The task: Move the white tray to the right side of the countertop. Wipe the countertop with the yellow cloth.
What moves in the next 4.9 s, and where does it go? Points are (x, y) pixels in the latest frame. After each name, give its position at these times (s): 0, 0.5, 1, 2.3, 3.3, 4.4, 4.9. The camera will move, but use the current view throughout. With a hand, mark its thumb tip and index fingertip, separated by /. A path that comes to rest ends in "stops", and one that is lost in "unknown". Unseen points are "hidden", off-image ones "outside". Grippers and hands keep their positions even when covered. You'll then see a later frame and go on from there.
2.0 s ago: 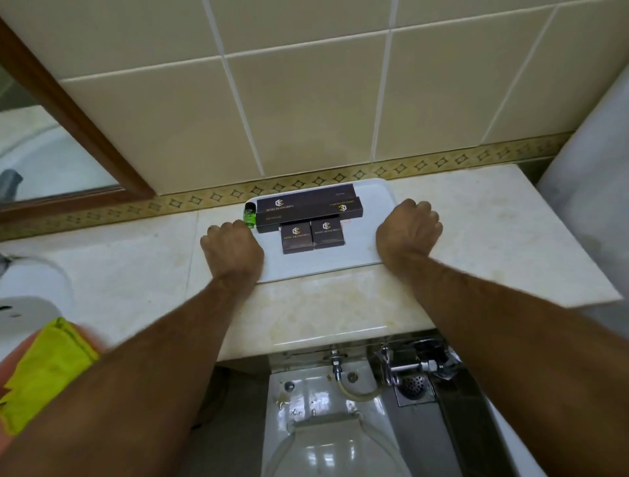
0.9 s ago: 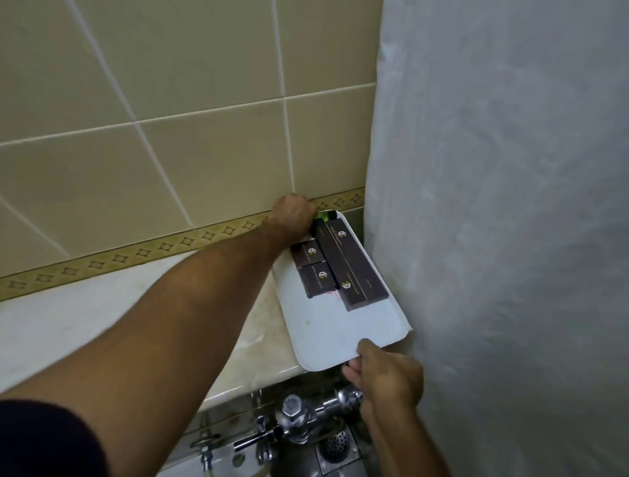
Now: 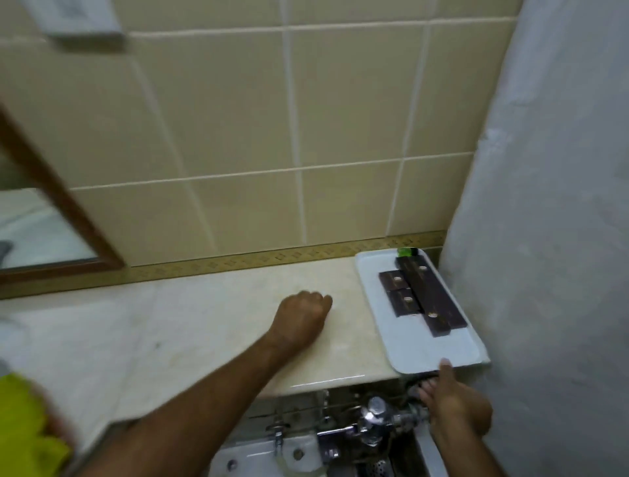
yellow cloth: (25, 431) outside outside (119, 401) (285, 300) hidden hidden
left hand: (317, 307)/(319, 307) outside outside (69, 362)/(59, 341) (160, 383)/(150, 346) unknown
right hand: (445, 363)/(428, 377) (14, 457)/(40, 441) (4, 471)/(50, 422) (78, 410)/(87, 364) (263, 308)/(271, 278) unknown

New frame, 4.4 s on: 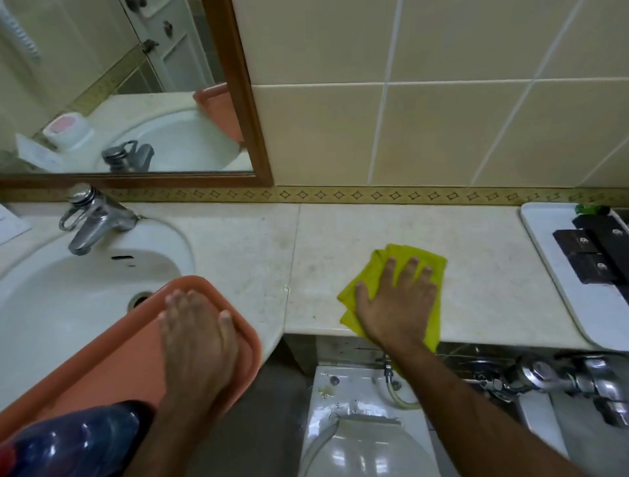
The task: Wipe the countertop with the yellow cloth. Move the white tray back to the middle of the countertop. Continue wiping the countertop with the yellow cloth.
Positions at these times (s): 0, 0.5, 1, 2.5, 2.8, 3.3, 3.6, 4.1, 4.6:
white tray with toiletries: (587, 270) (587, 270) (587, 270) (454, 243) (424, 240) stops
yellow cloth: hidden hidden hidden (293, 297) (293, 297) (299, 304) (295, 309) (513, 333) (556, 302)

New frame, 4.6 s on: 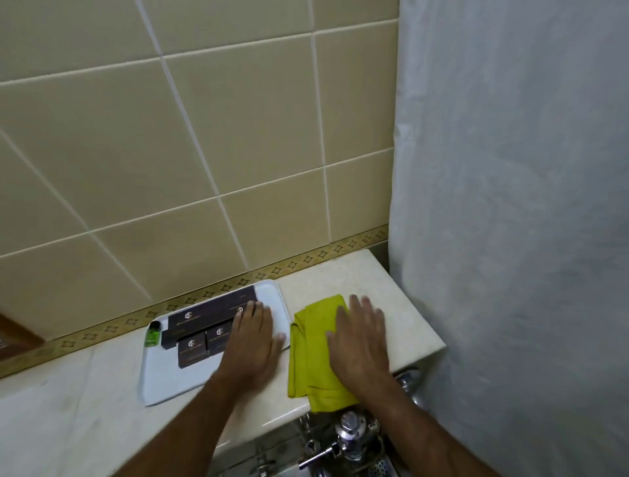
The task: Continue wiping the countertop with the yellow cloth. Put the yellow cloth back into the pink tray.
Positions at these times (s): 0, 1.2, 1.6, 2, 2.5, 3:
yellow cloth: (326, 352) (347, 379) (145, 476) (69, 456) (38, 466) outside
left hand: (279, 331)/(266, 309) (236, 346)/(205, 315) outside outside outside outside
right hand: (329, 335)/(340, 312) (321, 381)/(335, 350) outside/(111, 452) outside/(23, 430) (70, 464)/(99, 444) outside

